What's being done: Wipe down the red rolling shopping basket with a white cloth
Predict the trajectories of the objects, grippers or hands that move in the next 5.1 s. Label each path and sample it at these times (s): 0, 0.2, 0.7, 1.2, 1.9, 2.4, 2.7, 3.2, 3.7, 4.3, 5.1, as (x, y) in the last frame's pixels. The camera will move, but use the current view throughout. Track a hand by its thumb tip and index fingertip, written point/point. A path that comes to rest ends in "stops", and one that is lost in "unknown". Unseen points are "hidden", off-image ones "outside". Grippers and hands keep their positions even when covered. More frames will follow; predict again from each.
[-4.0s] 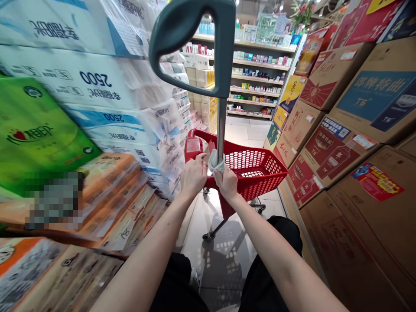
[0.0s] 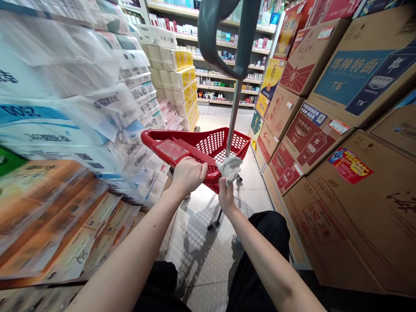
white cloth: (229, 168) (223, 168) (220, 165) (218, 165) (211, 169) (204, 167) (217, 164) (224, 165) (228, 160) (230, 159) (238, 153)
left hand: (207, 165)/(201, 175) (206, 166)/(201, 176) (211, 163)/(209, 165) (207, 166)/(211, 157) (188, 156)/(190, 150) (187, 157)/(190, 152) (195, 156)/(196, 157) (202, 154)/(201, 153) (208, 153)/(206, 154) (205, 151)/(204, 154) (208, 148)/(203, 152)
right hand: (222, 181)/(218, 171) (215, 184)/(212, 174) (213, 176)/(212, 169) (214, 166)/(214, 171) (204, 182)/(207, 168) (203, 171)/(207, 174) (225, 159)/(225, 172) (213, 175)/(217, 163) (217, 157)/(225, 165) (234, 156)/(236, 161) (241, 148)/(242, 154)

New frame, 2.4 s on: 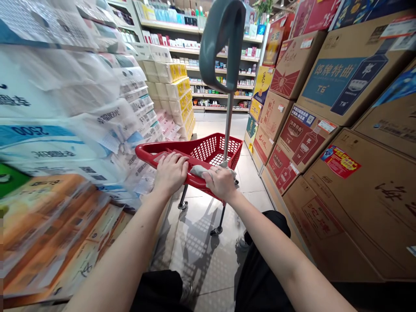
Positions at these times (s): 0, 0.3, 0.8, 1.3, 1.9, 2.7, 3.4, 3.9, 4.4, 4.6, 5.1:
white cloth: (204, 172) (216, 168) (222, 169) (227, 164) (228, 163) (235, 157) (235, 160) (227, 160) (220, 159) (215, 156) (210, 158)
left hand: (188, 163)/(190, 159) (195, 162)/(196, 163) (201, 160)/(200, 159) (208, 159)/(205, 159) (204, 156)/(203, 159) (207, 154)/(202, 158) (202, 157)/(199, 163) stops
right hand: (204, 175)/(207, 178) (223, 163)/(224, 175) (213, 178)/(216, 167) (216, 161)/(224, 168) (231, 159)/(234, 164) (237, 152)/(239, 157) (238, 159)/(236, 158) unknown

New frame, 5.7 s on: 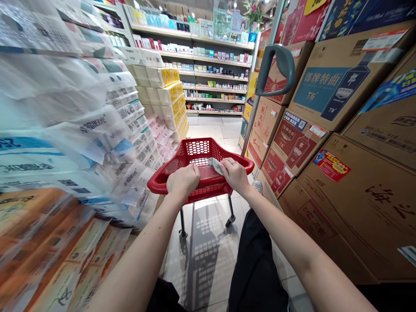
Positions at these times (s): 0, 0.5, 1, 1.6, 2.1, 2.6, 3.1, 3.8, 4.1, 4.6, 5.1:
red rolling shopping basket: (200, 167) (203, 167) (201, 167) (201, 166) (200, 165) (203, 166) (204, 164) (205, 163) (206, 162) (211, 160) (211, 160)
white cloth: (216, 166) (224, 167) (214, 170) (216, 174) (201, 180) (199, 185) (196, 186) (204, 184) (209, 182) (223, 169) (203, 179)
left hand: (195, 167)/(194, 174) (189, 172)/(182, 184) (190, 173)/(184, 183) (194, 172)/(187, 183) (180, 171)/(177, 181) (181, 169)/(184, 174) (182, 166)/(185, 162) (192, 166)/(195, 161) (201, 169)/(202, 164) (226, 175)/(219, 161) (203, 181)/(202, 175)
right hand: (221, 164)/(219, 164) (226, 173)/(227, 170) (210, 190)/(216, 184) (213, 166)/(210, 162) (203, 177)/(200, 165) (199, 179)/(199, 174) (189, 178)/(200, 177) (203, 182)/(200, 165) (215, 167)/(207, 160) (224, 153)/(219, 157) (222, 154)/(224, 162)

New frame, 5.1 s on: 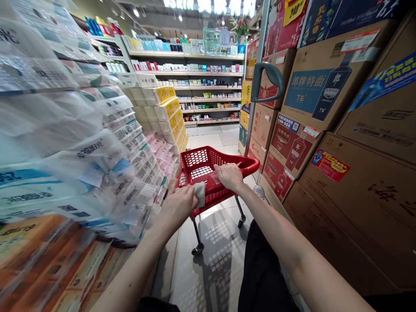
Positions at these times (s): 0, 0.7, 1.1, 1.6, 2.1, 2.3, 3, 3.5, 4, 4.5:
white cloth: (198, 194) (199, 201) (197, 196) (198, 192) (200, 190) (202, 189) (202, 195) (223, 200) (212, 197) (207, 196)
left hand: (198, 196)/(197, 190) (205, 185)/(199, 190) (198, 198)/(197, 192) (196, 188)/(203, 186) (199, 179)/(198, 190) (202, 179)/(201, 189) (199, 190)/(207, 188) (222, 204)/(226, 192) (213, 199)/(219, 191) (204, 197)/(207, 190)
right hand: (215, 166)/(220, 174) (217, 165)/(220, 173) (220, 165)/(222, 174) (225, 162)/(227, 171) (228, 162)/(230, 170) (227, 162)/(229, 169) (233, 166)/(236, 174) (232, 167)/(235, 169) (234, 170)/(235, 170) (239, 172)/(239, 172)

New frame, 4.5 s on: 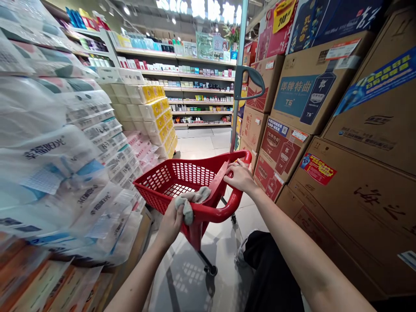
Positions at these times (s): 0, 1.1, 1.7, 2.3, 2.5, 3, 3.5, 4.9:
red rolling shopping basket: (187, 186) (186, 188) (185, 189) (188, 187) (192, 185) (194, 181) (196, 179) (194, 185)
white cloth: (188, 205) (197, 213) (201, 213) (202, 196) (222, 190) (223, 184) hidden (222, 186)
left hand: (184, 206)/(189, 197) (196, 215)/(202, 205) (199, 212)/(206, 204) (201, 190)/(201, 189) (220, 192)/(222, 189) (224, 189)/(226, 188) unknown
right hand: (225, 177)/(225, 176) (225, 182)/(221, 183) (231, 182)/(227, 183) (234, 181)/(232, 181) (234, 180)/(233, 176) (234, 173)/(237, 161) (232, 172)/(234, 165) (232, 173)/(233, 168)

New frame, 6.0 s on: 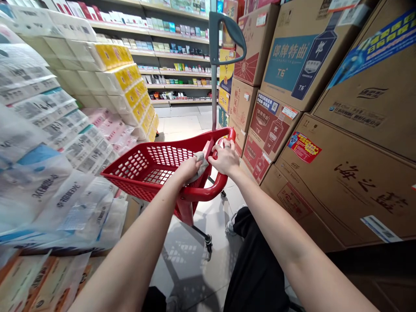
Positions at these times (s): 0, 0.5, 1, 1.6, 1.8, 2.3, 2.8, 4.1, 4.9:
white cloth: (200, 161) (192, 170) (191, 188) (187, 188) (201, 189) (184, 189) (187, 187) (191, 190) (179, 187)
left hand: (203, 162)/(200, 165) (191, 174)/(194, 171) (186, 202)/(192, 184) (186, 205)/(190, 185) (200, 201)/(205, 184) (184, 195)/(185, 180) (188, 193)/(188, 178) (190, 197)/(190, 181) (179, 194)/(183, 181)
right hand: (210, 157)/(215, 151) (209, 155)/(213, 151) (210, 156)/(214, 151) (212, 155)/(215, 150) (212, 156)/(215, 150) (211, 155)/(215, 149) (201, 172)/(206, 167) (199, 170)/(208, 177) (202, 170)/(212, 179)

